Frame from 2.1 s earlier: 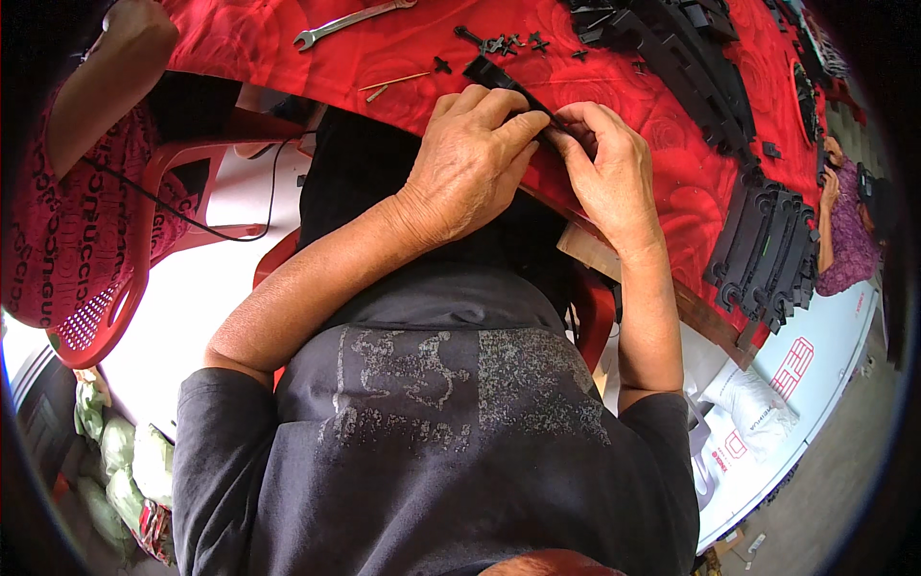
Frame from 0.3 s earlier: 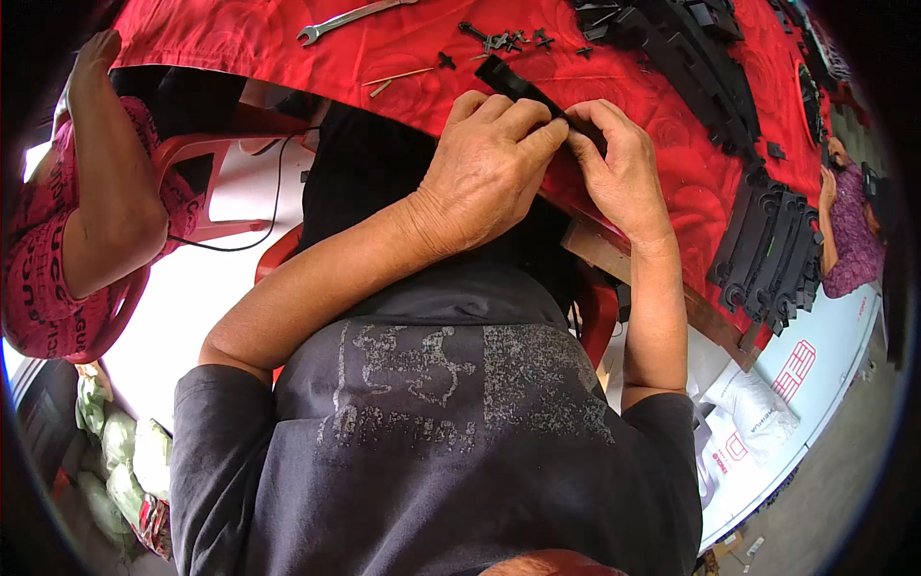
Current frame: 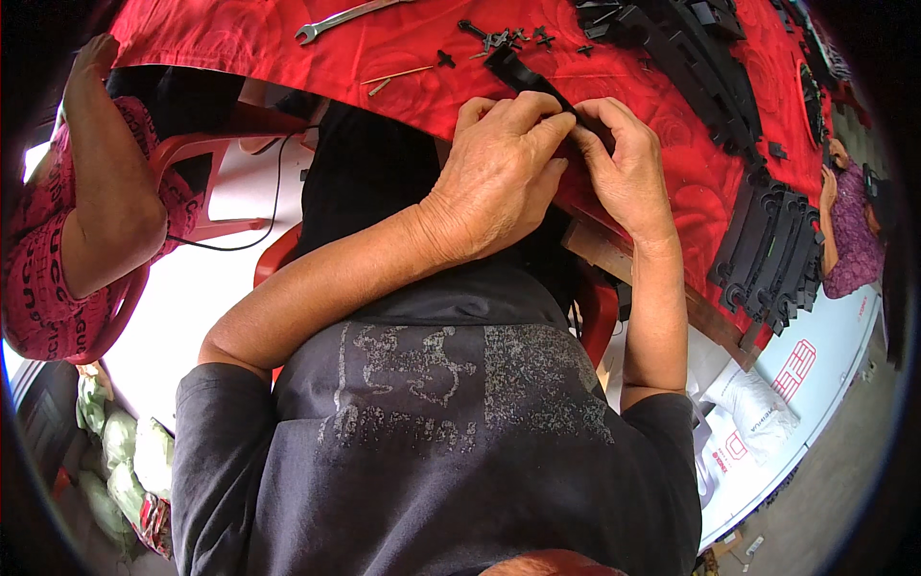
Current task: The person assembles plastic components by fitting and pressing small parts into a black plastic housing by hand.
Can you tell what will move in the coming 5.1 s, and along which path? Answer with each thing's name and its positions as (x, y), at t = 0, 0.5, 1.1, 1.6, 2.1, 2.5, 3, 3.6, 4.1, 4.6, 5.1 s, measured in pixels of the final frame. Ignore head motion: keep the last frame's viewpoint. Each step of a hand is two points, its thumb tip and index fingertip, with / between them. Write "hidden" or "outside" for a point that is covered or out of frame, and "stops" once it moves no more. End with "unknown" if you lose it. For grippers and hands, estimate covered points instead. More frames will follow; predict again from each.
long black plastic housing: (563, 107) (558, 112) (566, 104) (572, 102) (567, 106) (570, 111) (566, 119) (563, 125) stops
left hand: (554, 167)/(574, 120) (549, 166)/(564, 124) (546, 165)/(569, 121) (552, 166)/(577, 122) (545, 160)/(570, 121) (548, 159)/(569, 124) (543, 163)/(563, 128) (541, 163)/(566, 136) (541, 161)/(563, 136) stops
right hand: (573, 125)/(576, 114) (570, 129)/(574, 114) (575, 126)/(567, 102) (580, 124)/(569, 101) (585, 134)/(568, 103) (591, 144)/(571, 105) (591, 143)/(572, 108) (593, 141)/(587, 131) (589, 142)/(584, 135) (591, 149)/(588, 138) (593, 153)/(583, 138)

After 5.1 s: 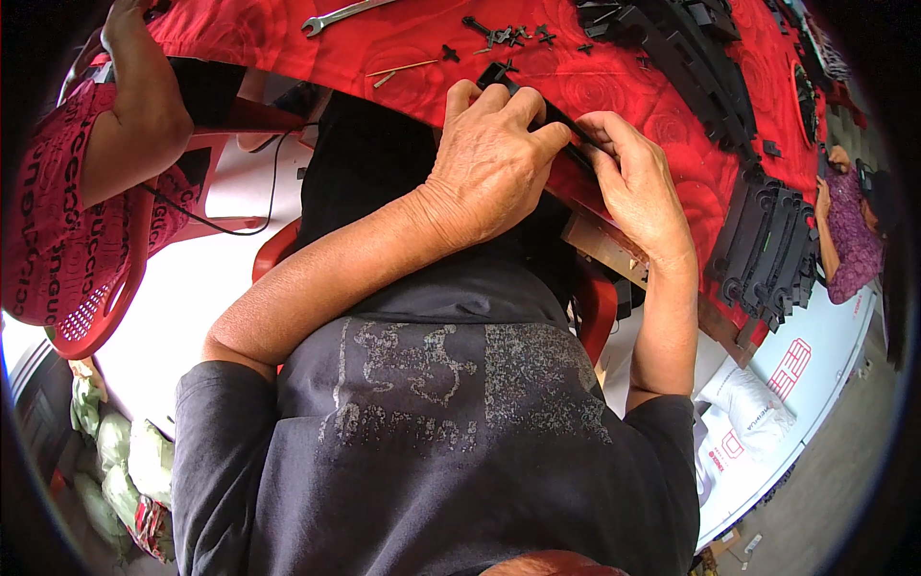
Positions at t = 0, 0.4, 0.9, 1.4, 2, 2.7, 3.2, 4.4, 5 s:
long black plastic housing: (561, 122) (570, 114) (572, 119) (577, 124) (576, 121) (600, 114) (588, 115) (577, 115) (568, 123)
thin black plastic strip: hidden hidden hidden hidden hidden hidden hidden (575, 75) (570, 110)
left hand: (541, 156)/(563, 135) (543, 143)/(569, 118) (531, 131)/(561, 108) (536, 133)/(564, 108) (545, 125)/(562, 104) (581, 125)/(580, 113) outside (556, 74)/(545, 73) (534, 104)/(540, 84)
right hand: (595, 147)/(585, 133) (600, 136)/(591, 119) (598, 117)/(598, 107) (679, 79)/(696, 67) (665, 79)/(679, 71) (672, 88)/(663, 79) (641, 81)/(645, 76) (611, 110)/(621, 94) (607, 130)/(603, 112)

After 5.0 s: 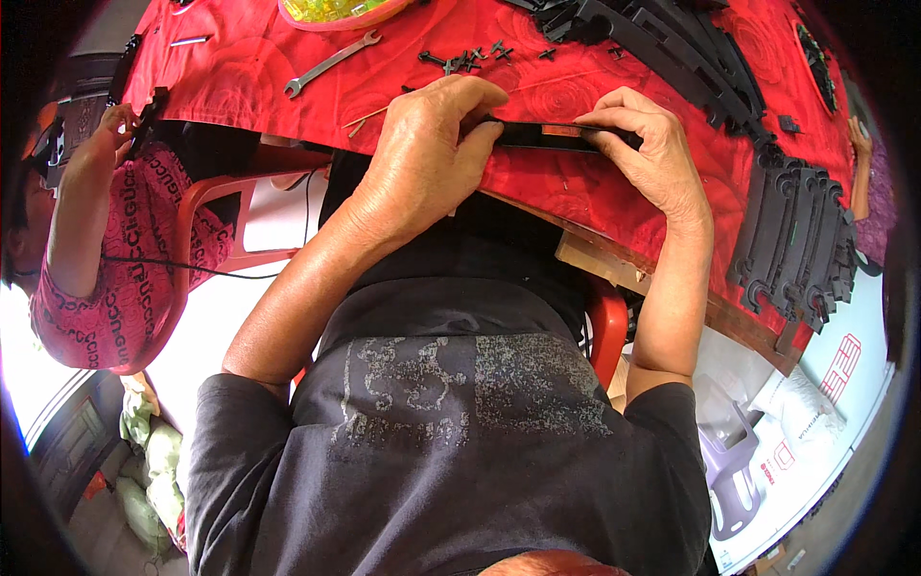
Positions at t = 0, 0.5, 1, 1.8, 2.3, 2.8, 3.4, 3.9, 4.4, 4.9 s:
thin black plastic strip: (541, 124) (535, 120) (547, 120) (554, 122) (559, 122) stops
left hand: (496, 127)/(498, 105) (488, 126)/(490, 112) (524, 129)/(519, 109) (529, 126)/(526, 108) (529, 126)/(526, 113) (529, 125)/(530, 115) (521, 121)/(526, 112) (529, 117)/(532, 108) stops
right hand: (592, 136)/(583, 118) (579, 133)/(571, 115) (583, 131)/(570, 109) (586, 133)/(576, 116) (605, 139)/(597, 132) (584, 154)/(584, 135) stops

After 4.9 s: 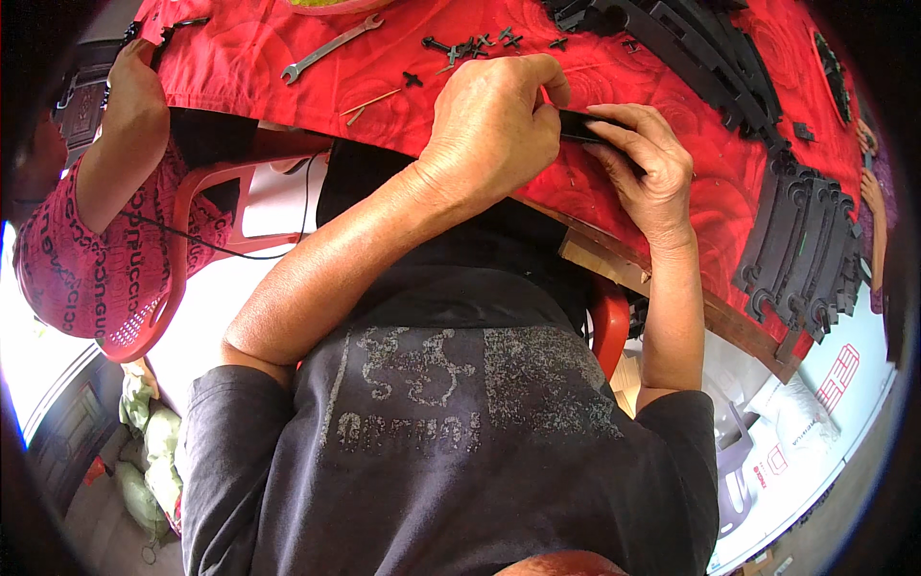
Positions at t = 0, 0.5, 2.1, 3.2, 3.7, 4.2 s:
left hand: (544, 105)/(547, 96) (541, 104)/(544, 94) (511, 109)/(513, 94) (516, 114)/(554, 113) (513, 124)/(552, 118) (508, 126)/(549, 115)

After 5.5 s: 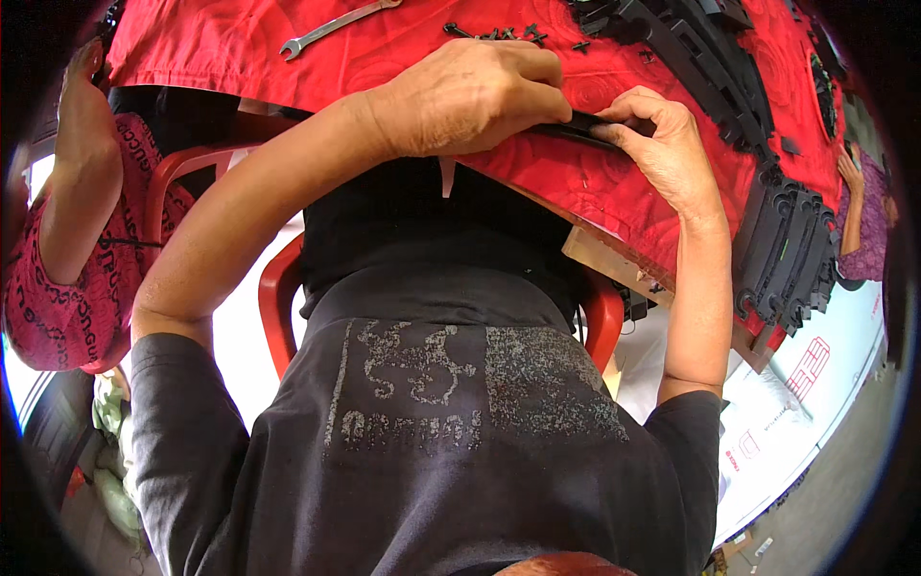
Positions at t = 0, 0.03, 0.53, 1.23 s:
left hand: (530, 120)/(560, 110) (530, 117)/(560, 108) (521, 143)/(535, 124) (524, 160)/(552, 133)

